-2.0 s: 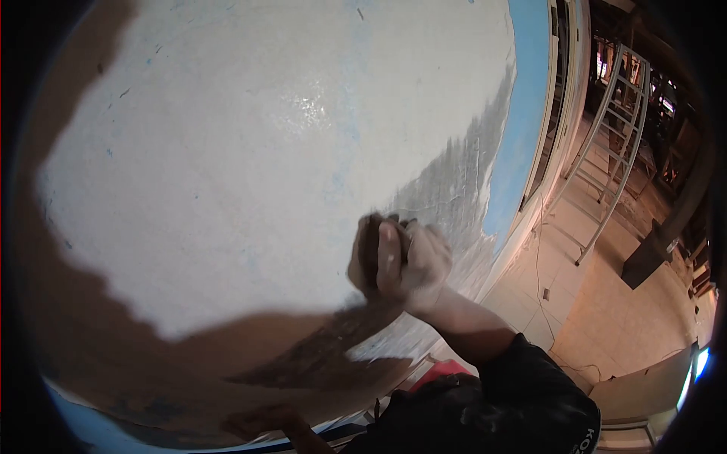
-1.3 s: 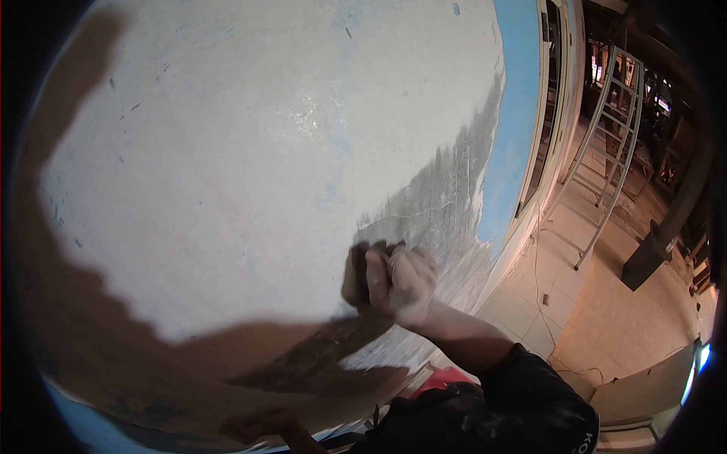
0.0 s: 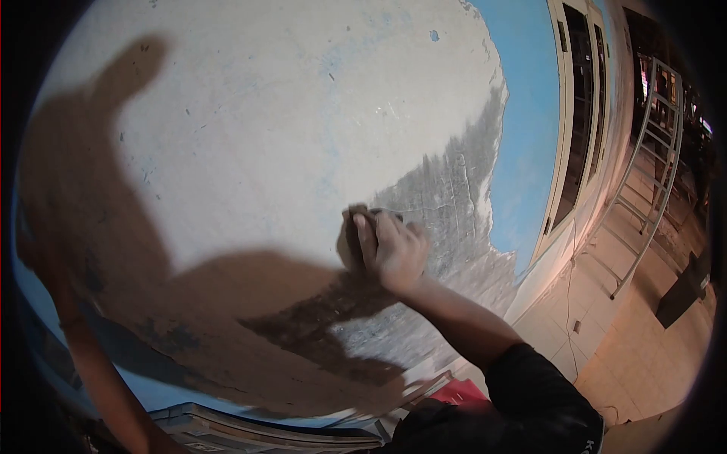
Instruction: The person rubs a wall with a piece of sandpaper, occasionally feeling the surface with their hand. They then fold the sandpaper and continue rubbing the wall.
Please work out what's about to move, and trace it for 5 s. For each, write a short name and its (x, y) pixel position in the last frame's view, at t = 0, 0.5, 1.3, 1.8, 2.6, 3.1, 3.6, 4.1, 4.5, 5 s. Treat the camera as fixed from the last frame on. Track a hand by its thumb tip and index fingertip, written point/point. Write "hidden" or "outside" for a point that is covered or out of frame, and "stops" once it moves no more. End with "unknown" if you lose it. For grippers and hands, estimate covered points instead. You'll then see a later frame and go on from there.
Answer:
brown sandpaper piece: (369, 224) (366, 253) (365, 253) (369, 231) (372, 241) (368, 272) (365, 262) (371, 269) (366, 260) (362, 246)
right hand: (363, 218)/(373, 230) (359, 246)/(369, 258) (358, 246)/(372, 264) (356, 227)/(373, 245) (362, 240)/(375, 257) (360, 267)/(374, 283) (356, 256)/(368, 271) (359, 263)/(370, 277) (353, 252)/(368, 266) (353, 241)/(369, 257)

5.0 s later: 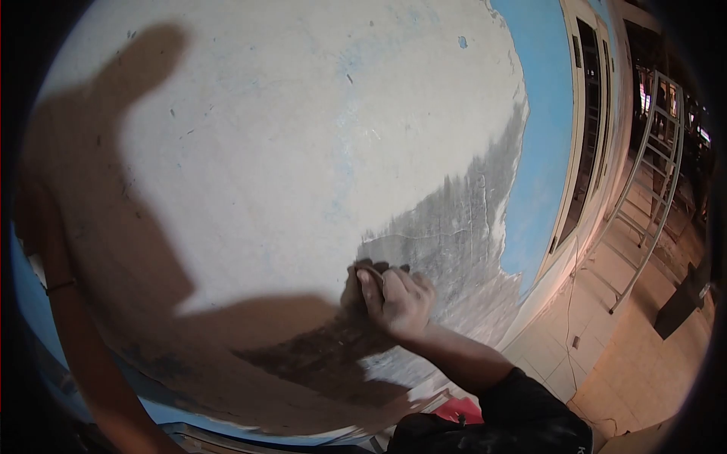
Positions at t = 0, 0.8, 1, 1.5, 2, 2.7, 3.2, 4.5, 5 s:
brown sandpaper piece: (374, 277) (378, 268) (377, 273) (370, 257) (383, 238) (370, 265) (368, 246) (370, 292) (370, 281)
right hand: (364, 271)/(381, 289) (362, 261)/(384, 281) (360, 261)/(378, 281) (357, 251)/(377, 270) (370, 236)/(387, 259) (362, 258)/(377, 280) (359, 242)/(372, 266) (359, 284)/(370, 300) (361, 270)/(375, 288)

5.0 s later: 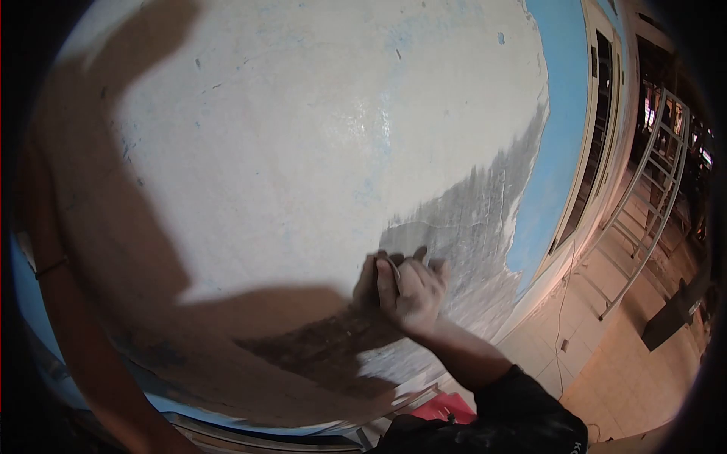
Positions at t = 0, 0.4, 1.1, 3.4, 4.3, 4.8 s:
brown sandpaper piece: (391, 269) (399, 237) (397, 260) (396, 370) (397, 311) (383, 271)
right hand: (381, 257)/(395, 277) (387, 228)/(399, 252) (390, 250)/(401, 268) (506, 420)/(510, 416) (395, 376)/(399, 330) (367, 344)/(379, 287)

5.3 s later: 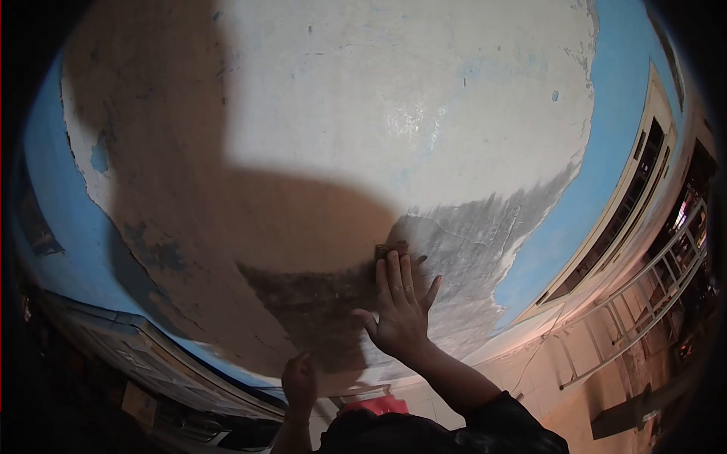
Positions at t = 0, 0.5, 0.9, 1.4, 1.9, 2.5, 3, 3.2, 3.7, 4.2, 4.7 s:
brown sandpaper piece: (392, 254) (394, 251) (398, 245) (399, 243) (409, 214) (398, 249) (398, 248) (403, 231) (399, 247) (404, 229) (402, 231)
left hand: (311, 361)/(308, 354) (242, 348)/(238, 340) (224, 332)/(211, 317) (227, 307)/(199, 293) stops
right hand: (353, 309)/(384, 262) (349, 294)/(380, 254) (348, 289)/(385, 244) (345, 283)/(387, 242) (346, 262)/(395, 220) (345, 282)/(384, 245) (343, 285)/(383, 246) (342, 277)/(386, 235) (342, 283)/(389, 245) (344, 279)/(390, 237) (343, 279)/(385, 237)

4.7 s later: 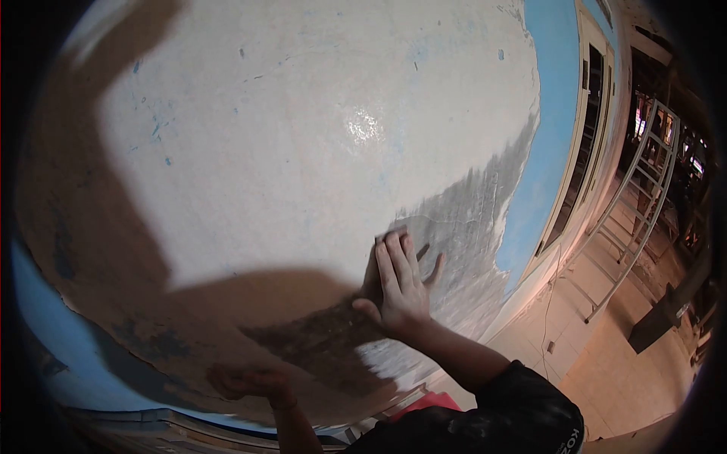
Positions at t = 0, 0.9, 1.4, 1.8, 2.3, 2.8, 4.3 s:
brown sandpaper piece: (392, 237) (393, 254) (393, 234) (394, 233) (396, 227) (396, 246) (395, 243)
right hand: (351, 306)/(378, 249) (355, 308)/(379, 257) (352, 296)/(379, 243) (354, 297)/(379, 244) (354, 289)/(379, 239) (357, 301)/(380, 250) (354, 293)/(376, 247)

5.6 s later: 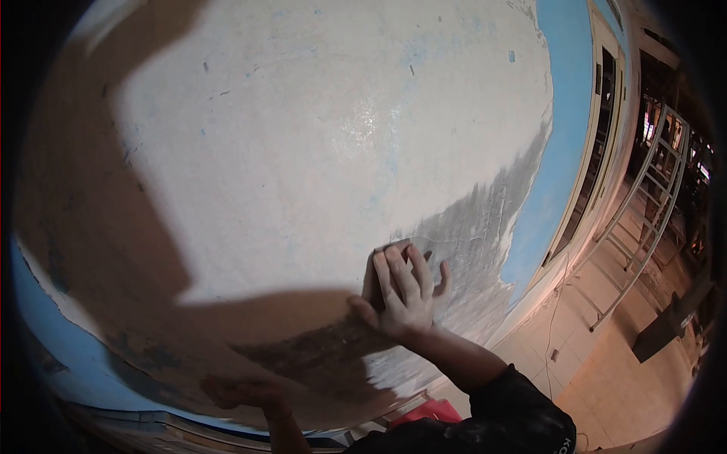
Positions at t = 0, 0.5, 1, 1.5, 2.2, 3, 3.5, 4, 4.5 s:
brown sandpaper piece: (393, 251) (393, 256) (391, 290) (387, 276) (387, 281) (392, 257) (390, 266) (400, 289) (397, 295)
right hand: (354, 304)/(372, 265) (353, 308)/(370, 267) (351, 332)/(370, 291) (350, 329)/(369, 288) (348, 326)/(367, 289) (354, 317)/(374, 269) (364, 323)/(381, 274) (387, 331)/(392, 296) (358, 338)/(380, 299)

